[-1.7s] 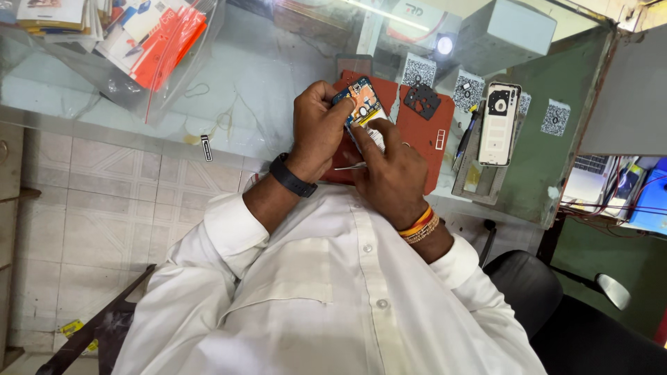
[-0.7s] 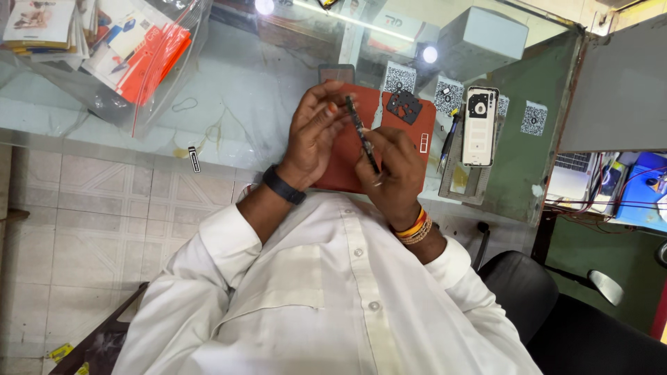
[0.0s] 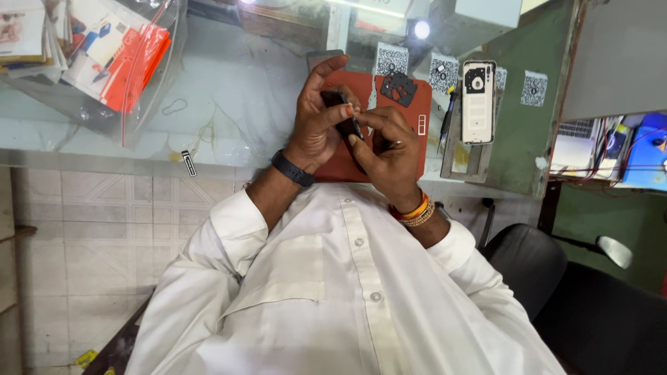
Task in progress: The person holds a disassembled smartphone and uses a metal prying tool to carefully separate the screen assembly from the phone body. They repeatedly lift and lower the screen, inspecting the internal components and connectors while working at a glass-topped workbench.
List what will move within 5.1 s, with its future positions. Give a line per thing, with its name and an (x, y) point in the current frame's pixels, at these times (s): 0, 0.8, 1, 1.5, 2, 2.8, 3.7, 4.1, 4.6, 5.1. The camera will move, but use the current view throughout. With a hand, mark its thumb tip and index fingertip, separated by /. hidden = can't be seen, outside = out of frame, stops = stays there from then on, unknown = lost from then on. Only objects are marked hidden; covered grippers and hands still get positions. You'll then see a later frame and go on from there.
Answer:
opened smartphone with exposed battery: (347, 123) (347, 141) (348, 142) (350, 142) (353, 143) stops
left hand: (350, 110)/(344, 60) (347, 116)/(341, 71) (348, 118)/(342, 73) (352, 119)/(345, 73) (358, 122)/(351, 75) (362, 119)/(354, 73) stops
right hand: (352, 140)/(357, 115) (360, 139)/(358, 135) (363, 140)/(360, 137) (365, 141)/(362, 138) (368, 141)/(367, 141) (372, 140)/(370, 137) (375, 139)/(373, 137) stops

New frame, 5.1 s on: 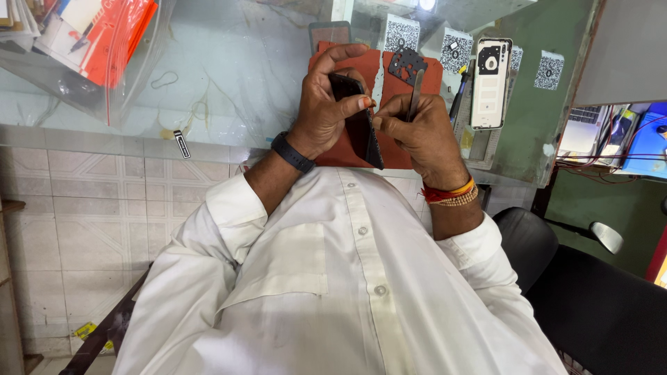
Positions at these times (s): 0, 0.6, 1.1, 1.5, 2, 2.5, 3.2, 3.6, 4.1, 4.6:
opened smartphone with exposed battery: (360, 124) (360, 126) (357, 121) (351, 123) (334, 131) (327, 142) (323, 141) (339, 137) (351, 127) (349, 122)
metal tweezers (prying tool): (415, 98) (416, 98) (406, 111) (402, 121) hidden hidden hidden hidden hidden (360, 153)
left hand: (370, 101)/(363, 49) (370, 102)/(364, 50) (366, 100)/(359, 47) (350, 105)/(348, 45) (323, 123)/(328, 59) (299, 141)/(311, 72) (300, 137)/(311, 78) (314, 111)/(331, 50) (328, 118)/(327, 105) (328, 116)/(323, 102)
right hand: (381, 122)/(377, 120) (381, 123)/(378, 121) (367, 125)/(374, 115) (358, 144)/(367, 111) (329, 161)/(333, 116) (316, 178)/(323, 125) (337, 177)/(317, 123) (350, 179)/(336, 128) (355, 163)/(338, 126) (351, 158)/(359, 120)

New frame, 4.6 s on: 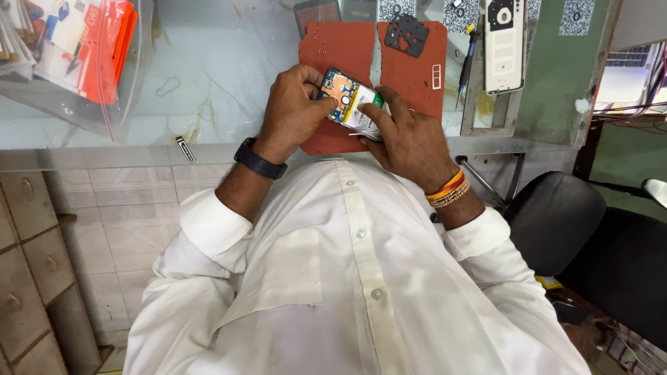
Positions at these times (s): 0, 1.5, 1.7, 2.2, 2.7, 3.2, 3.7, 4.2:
opened smartphone with exposed battery: (354, 104) (341, 111) (345, 115) (347, 117) (345, 116) (351, 104) (337, 112) (335, 118)
metal tweezers (prying tool): (369, 135) (363, 139) (361, 139) (389, 112) (419, 85) (399, 81) stops
left hand: (333, 101)/(326, 86) (316, 112)/(301, 94) (311, 111)/(298, 95) (311, 106)/(307, 91) (301, 97)/(299, 89) (314, 100)/(297, 83) (307, 111)/(286, 101) (303, 113)/(285, 106)
right hand: (360, 141)/(364, 100) (352, 145)/(362, 99) (351, 147)/(357, 102) (371, 132)/(385, 104) (425, 98)/(423, 84) (404, 89)/(406, 84) (338, 141)/(328, 111) (489, 294)/(441, 248)

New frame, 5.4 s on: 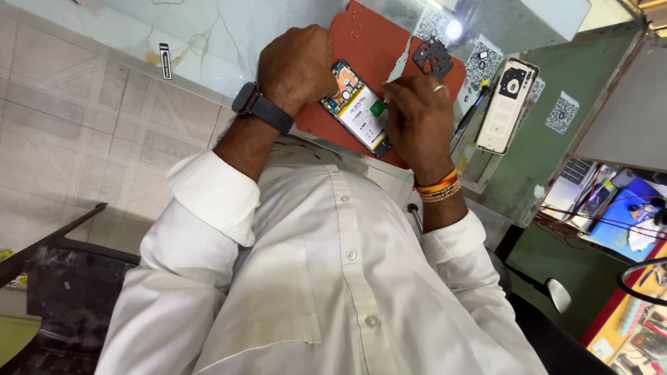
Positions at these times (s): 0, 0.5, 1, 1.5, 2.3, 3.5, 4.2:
left hand: (325, 86)/(319, 67) (332, 87)/(323, 69) (328, 92)/(320, 74) (320, 93)/(316, 78) (315, 97)/(310, 82) (330, 90)/(324, 76) (332, 91)/(325, 77)
right hand: (394, 98)/(385, 87) (378, 105)/(365, 84) (411, 106)/(403, 93) (397, 124)/(394, 110) (399, 142)/(394, 128) (387, 112)/(378, 97) (378, 107)/(370, 90)

